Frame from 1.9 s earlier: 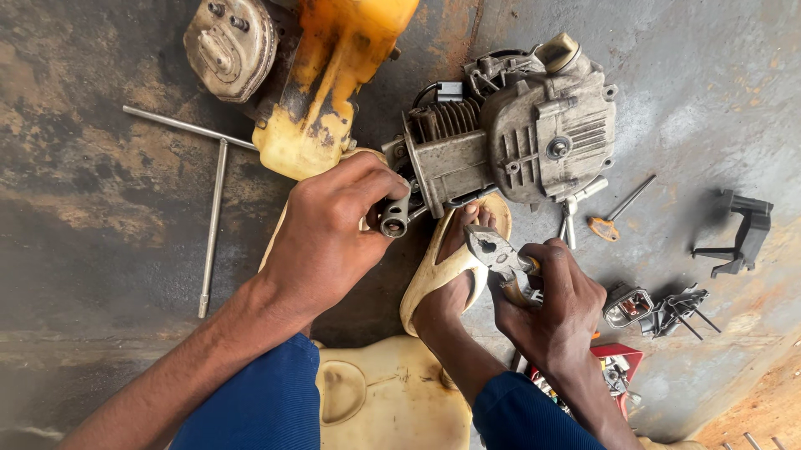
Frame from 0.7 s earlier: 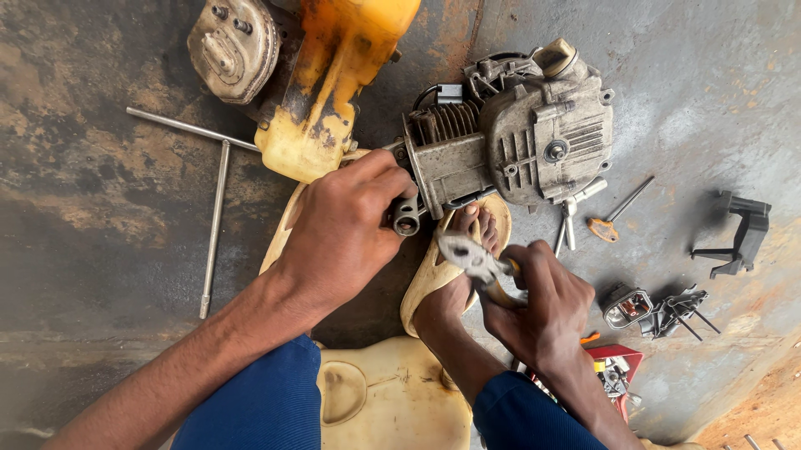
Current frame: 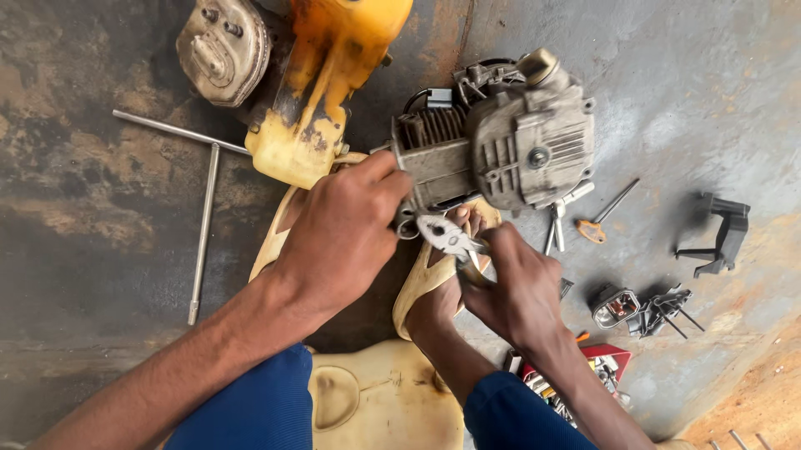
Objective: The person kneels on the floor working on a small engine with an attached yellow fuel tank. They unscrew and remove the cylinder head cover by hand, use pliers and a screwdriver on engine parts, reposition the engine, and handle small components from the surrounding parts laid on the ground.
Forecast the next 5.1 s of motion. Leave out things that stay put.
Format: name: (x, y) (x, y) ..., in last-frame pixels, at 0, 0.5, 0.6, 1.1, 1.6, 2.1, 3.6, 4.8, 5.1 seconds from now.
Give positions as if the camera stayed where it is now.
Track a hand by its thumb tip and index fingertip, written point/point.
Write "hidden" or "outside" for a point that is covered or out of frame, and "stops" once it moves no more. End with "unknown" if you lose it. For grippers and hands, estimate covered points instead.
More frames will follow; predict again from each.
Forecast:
orange-handled pliers: (461, 245) (507, 254) (506, 257) (494, 261) (625, 253) (611, 216) (542, 286) (542, 290) (534, 327)
metal socket tube: (407, 225) (406, 227) (403, 226) (407, 211) hidden hidden (246, 234) stops
orange T-handle key: (602, 219) (602, 219) (602, 219) (602, 219) (602, 219) (600, 231) (407, 195) (451, 224) (476, 243)
left hand: (377, 222)/(395, 199) (381, 227)/(400, 206) (382, 224)/(403, 200) (405, 229)/(412, 193) (275, 246)/(298, 194) (248, 250)/(249, 203) (416, 207)/(424, 198) (416, 216)/(434, 206) (417, 219)/(439, 208)
right hand: (474, 278)/(494, 256) (489, 263)/(525, 246) (488, 268)/(520, 250) (477, 269)/(510, 252) (594, 269)/(629, 239) (570, 232)/(610, 228) (505, 318)/(536, 290) (505, 324)/(538, 288) (506, 347)/(553, 308)

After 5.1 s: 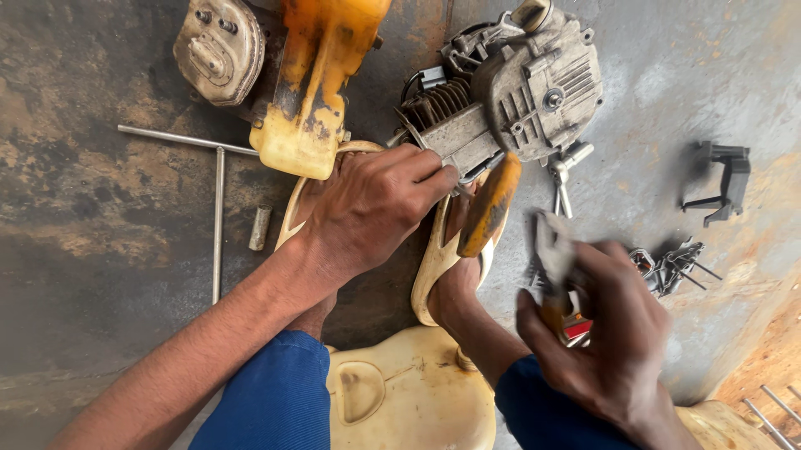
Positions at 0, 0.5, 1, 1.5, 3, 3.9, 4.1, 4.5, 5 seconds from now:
orange-handled pliers: (553, 275) (571, 282) (567, 269) (563, 272) (537, 271) (519, 253) (669, 273) (560, 219) (524, 224)
orange T-handle key: (486, 202) (462, 198) (436, 146) (484, 201) (392, 152) (471, 190) (437, 187) (290, 162) (207, 217)
left hand: (424, 191)/(444, 176) (401, 195)/(430, 173) (420, 175)/(435, 166) (435, 185)/(451, 173) (419, 169)/(419, 157) (414, 180)/(434, 165) (394, 162)/(429, 159) (316, 188)/(324, 168) (235, 265)/(224, 251)
right hand: (528, 301)/(569, 253) (545, 277)/(572, 262) (531, 282)/(567, 285) (497, 272)/(522, 234) (532, 279)/(553, 252) (540, 250)/(575, 254) (594, 249)/(640, 252) (548, 235)/(569, 234) (536, 218)/(554, 188)

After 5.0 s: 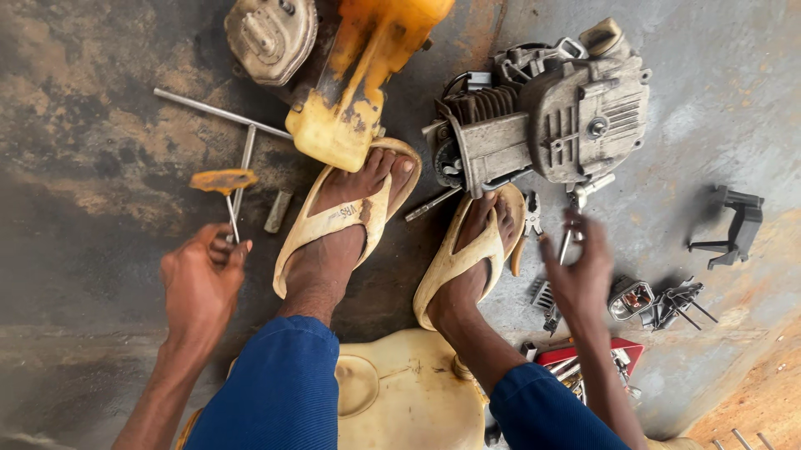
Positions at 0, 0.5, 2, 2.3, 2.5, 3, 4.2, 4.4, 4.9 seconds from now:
small grey metal engine: (543, 115) (543, 115) (506, 134) (507, 129) (489, 155) (487, 151) (495, 135) (495, 133) (459, 132)
left hand: (246, 245)/(236, 229) (417, 216)/(402, 161) (529, 83)/(499, 3) (595, 50)/outside (593, 91)/(541, 35) (563, 50)/(531, 27) (480, 189)/(429, 76) (468, 189)/(421, 77) (419, 177)/(402, 73)
right hand: (548, 238)/(570, 211) (604, 108)/(684, 43) (573, 148)/(546, 132) (584, 145)/(533, 134) (554, 160)/(505, 163) (558, 177)/(523, 200) (506, 179)/(548, 148) (513, 177)/(551, 146) (570, 202)/(574, 179)

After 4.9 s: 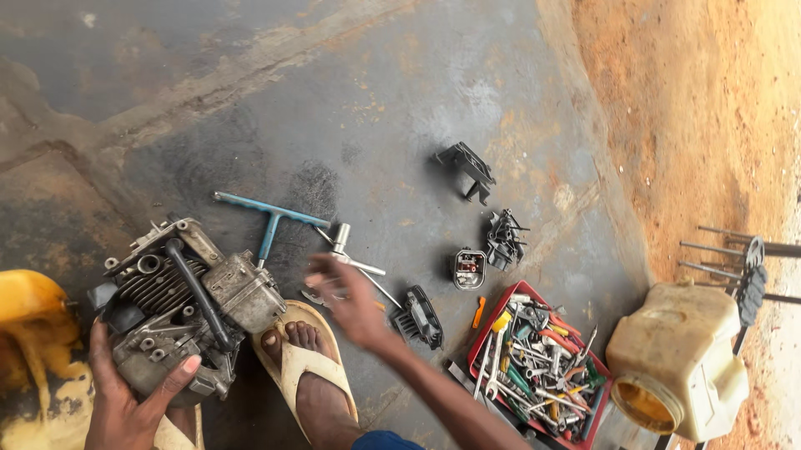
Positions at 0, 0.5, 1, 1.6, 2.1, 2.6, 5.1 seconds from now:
black plastic mount with long bolts: (504, 239) (504, 239) (504, 239) (504, 239) (504, 239) (504, 239) (527, 221)
left hand: (192, 364)/(107, 312) (183, 363)/(102, 315) (175, 370)/(92, 323) (198, 359)/(109, 315) (202, 362)/(126, 317) (141, 388)/(70, 362) unknown
right hand: (311, 279)/(309, 255) (470, 218)/(469, 214) (415, 290)/(414, 284) (381, 328)/(381, 321) (339, 390)/(353, 406) (282, 398)/(289, 405) (554, 207)/(547, 218)

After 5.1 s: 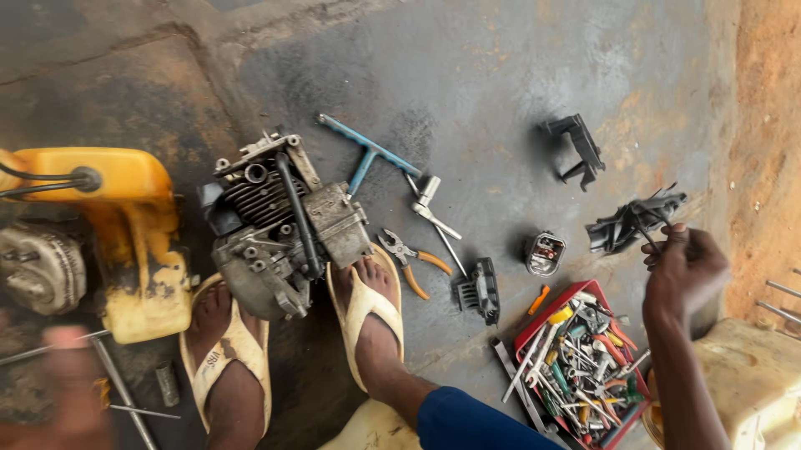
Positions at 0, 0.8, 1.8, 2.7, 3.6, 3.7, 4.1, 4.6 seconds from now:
small grey metal engine: (282, 228) (282, 228) (282, 228) (282, 228) (276, 235) (274, 236) (271, 232) (264, 228)
black plastic mount with long bolts: (636, 221) (201, 191) (255, 195) (246, 188) (242, 180) (236, 182) (229, 178) (217, 174)
right hand: (677, 214)/(660, 223) (324, 151)/(317, 106) (305, 152)/(301, 124) (296, 194)/(295, 127) (289, 203)/(284, 130) (289, 210)/(280, 136) (289, 214)/(285, 137) (307, 188)/(306, 134)

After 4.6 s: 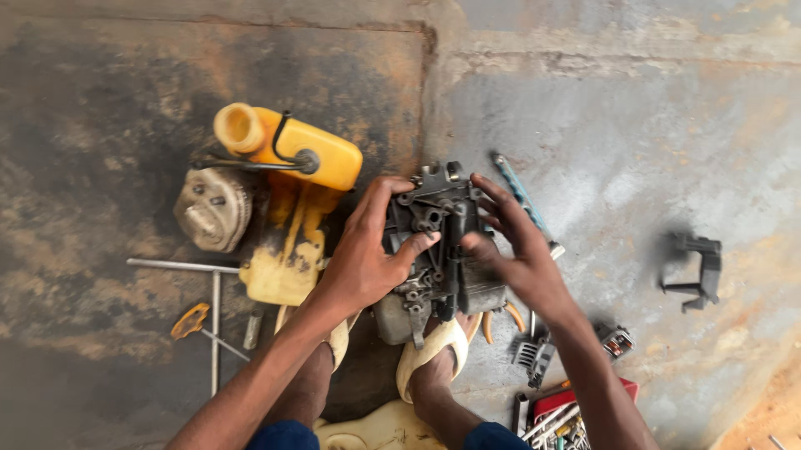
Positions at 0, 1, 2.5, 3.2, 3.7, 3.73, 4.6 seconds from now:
orange-handled pliers: (499, 314) (495, 319) (511, 215) (522, 206) (513, 209) (514, 211) (520, 236)
left hand: (432, 237)/(411, 189) (446, 249)/(437, 183) stops
right hand: (473, 238)/(487, 180) (491, 336)/(510, 300) (528, 223)/(545, 219) (518, 224)/(542, 218) (525, 219)/(544, 209) (528, 220)/(544, 210) (542, 248)/(545, 228)

